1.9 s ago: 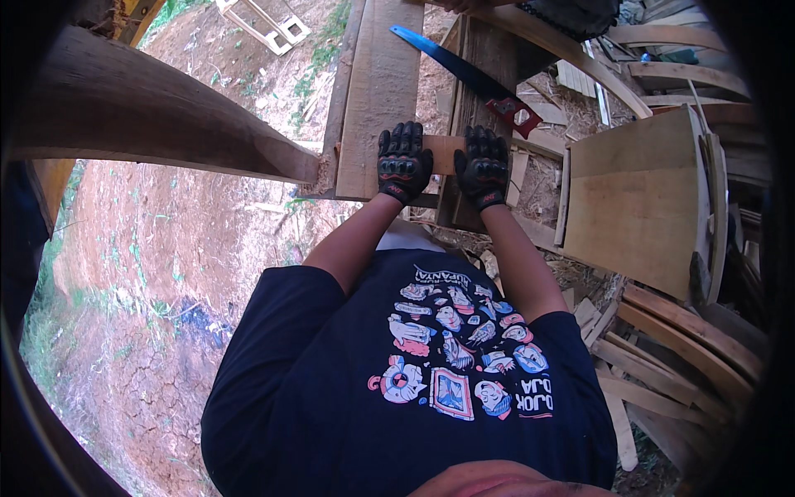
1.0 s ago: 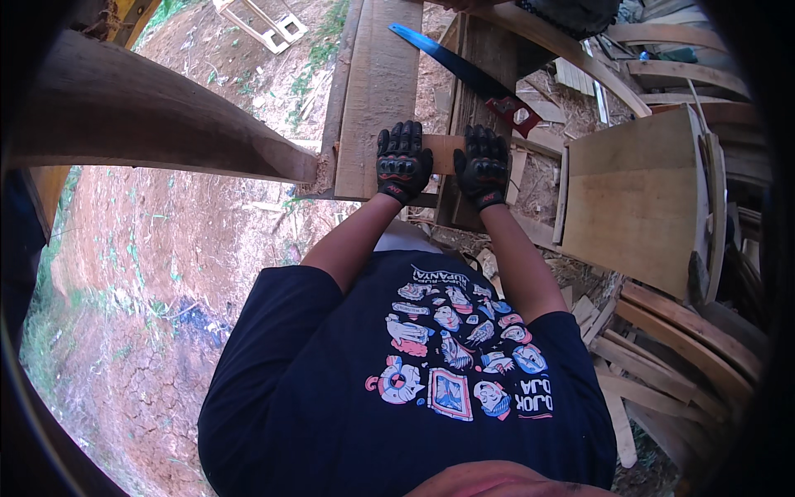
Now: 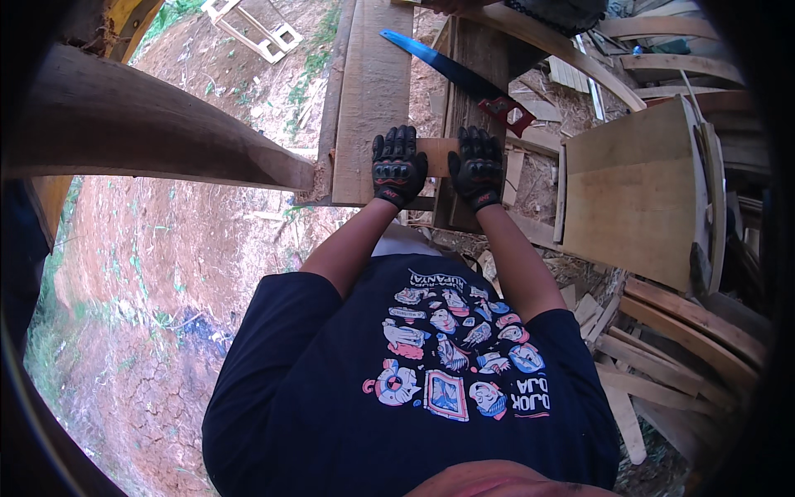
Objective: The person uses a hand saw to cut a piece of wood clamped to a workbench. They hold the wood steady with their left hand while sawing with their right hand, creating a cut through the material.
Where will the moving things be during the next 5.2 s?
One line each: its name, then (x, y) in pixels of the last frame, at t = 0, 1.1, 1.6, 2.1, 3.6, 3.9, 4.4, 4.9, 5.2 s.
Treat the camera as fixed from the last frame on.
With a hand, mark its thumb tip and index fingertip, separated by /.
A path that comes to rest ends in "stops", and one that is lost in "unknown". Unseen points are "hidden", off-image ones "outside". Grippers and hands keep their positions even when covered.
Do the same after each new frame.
right hand: (450, 154)/(462, 127) (454, 143)/(463, 140) (460, 132)/(468, 140) (460, 134)/(467, 139) stops

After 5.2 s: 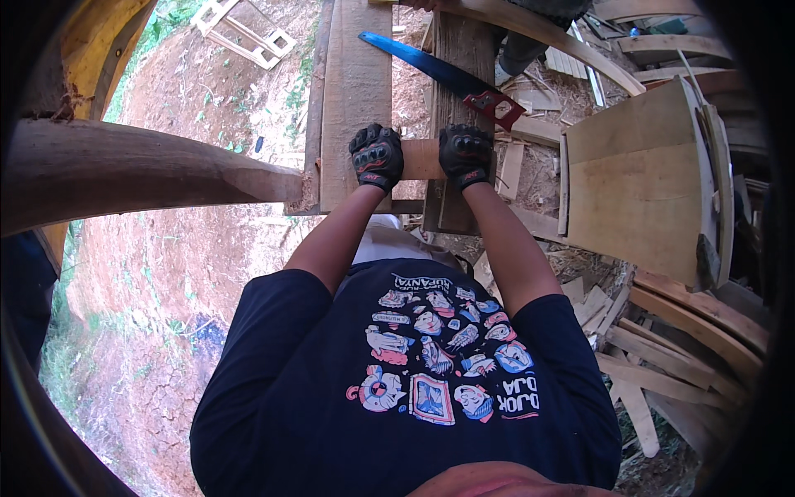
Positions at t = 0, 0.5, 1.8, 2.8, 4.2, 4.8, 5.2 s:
left hand: (394, 139)/(390, 141) (394, 138)/(391, 141) (402, 140)/(404, 135) (405, 143)/(407, 138) (412, 139)/(402, 139) stops

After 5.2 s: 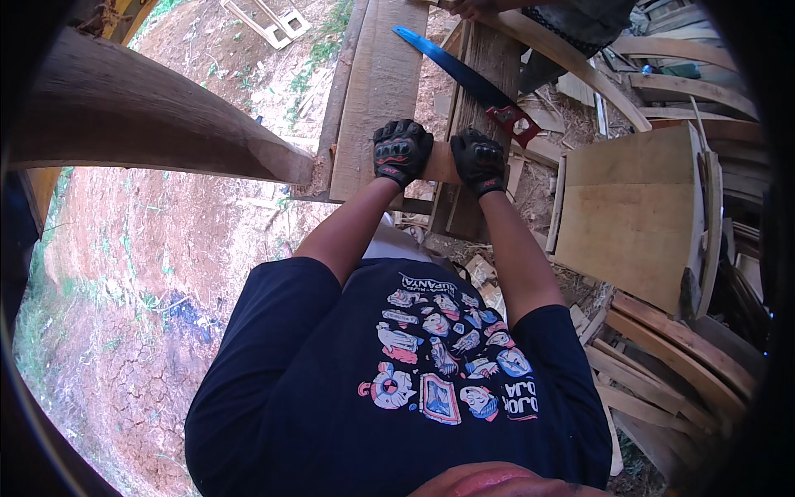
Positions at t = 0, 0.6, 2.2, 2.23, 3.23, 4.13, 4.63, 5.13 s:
hand saw with red handle: (475, 82) (475, 82) (473, 83) (473, 82) (481, 122) (458, 148) (445, 146) (444, 146)
left hand: (429, 137)/(419, 136) (430, 139)/(421, 137) (435, 146)/(435, 141) (435, 146)/(435, 142) (425, 143)/(424, 145) (435, 146)/(432, 144) (440, 145)/(435, 143) (442, 148)/(439, 146)
right hand: (454, 138)/(462, 143) (453, 139)/(462, 139) (483, 133)/(482, 122) (492, 133)/(491, 121) (506, 175)/(505, 175) (459, 197)/(472, 179) (451, 183)/(464, 167) (452, 181)/(459, 165)

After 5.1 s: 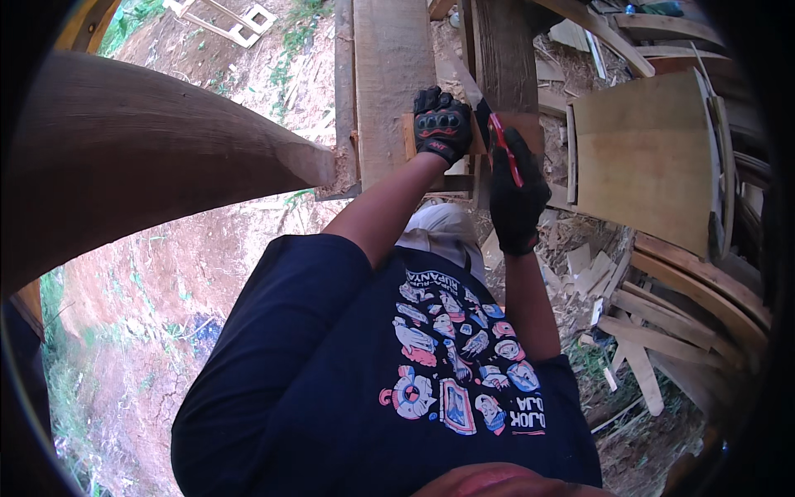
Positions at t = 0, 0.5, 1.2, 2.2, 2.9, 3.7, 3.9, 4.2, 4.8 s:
hand saw with red handle: (486, 117) (483, 124) (487, 109) (485, 135) (499, 136) (494, 137) (493, 140) (484, 107) (497, 125)
short reddish-brown wooden board: (475, 134) (474, 131) (477, 131) (474, 133) (473, 129) (473, 126) (472, 128) (470, 130) (473, 118)
left hand: (466, 116)/(461, 114) (464, 104)/(454, 100) (466, 112)/(460, 111) (462, 105)/(451, 103) (467, 157)/(456, 100) (456, 146)/(457, 109) (454, 147)/(455, 111) (463, 144)/(460, 113) (457, 135)/(453, 106)
right hand: (498, 153)/(504, 135) (496, 166)/(503, 142) (499, 142)/(505, 125) (503, 192)/(513, 165) (506, 196)/(520, 174) (500, 193)/(513, 168) (502, 205)/(516, 178) (491, 155)/(502, 128) (518, 180)/(526, 150)

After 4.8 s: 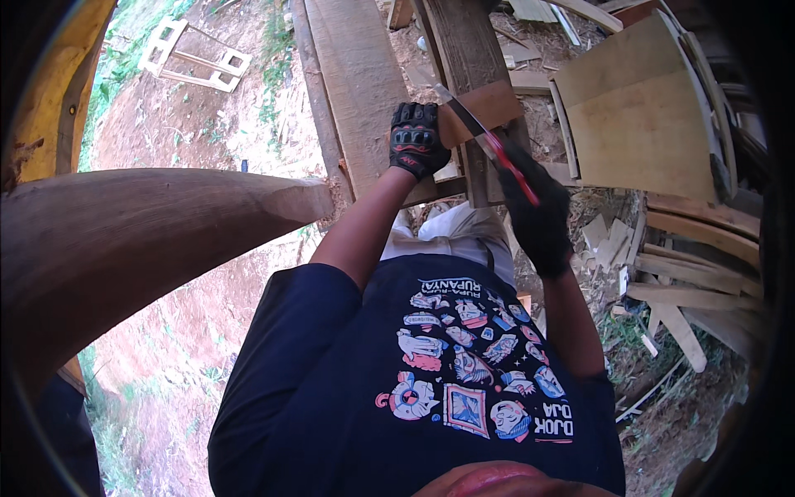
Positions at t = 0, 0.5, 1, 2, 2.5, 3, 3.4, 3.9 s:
hand saw with red handle: (473, 127) (476, 128) (482, 90) (464, 105) (486, 193) (468, 107) (466, 104) (490, 221)
right hand: (505, 176)/(507, 145) (512, 176)/(515, 144) (507, 155)/(516, 129) (479, 175)/(492, 149) (492, 268)/(509, 242) (484, 168)/(497, 144) (478, 174)/(487, 149) (501, 309)/(519, 282)

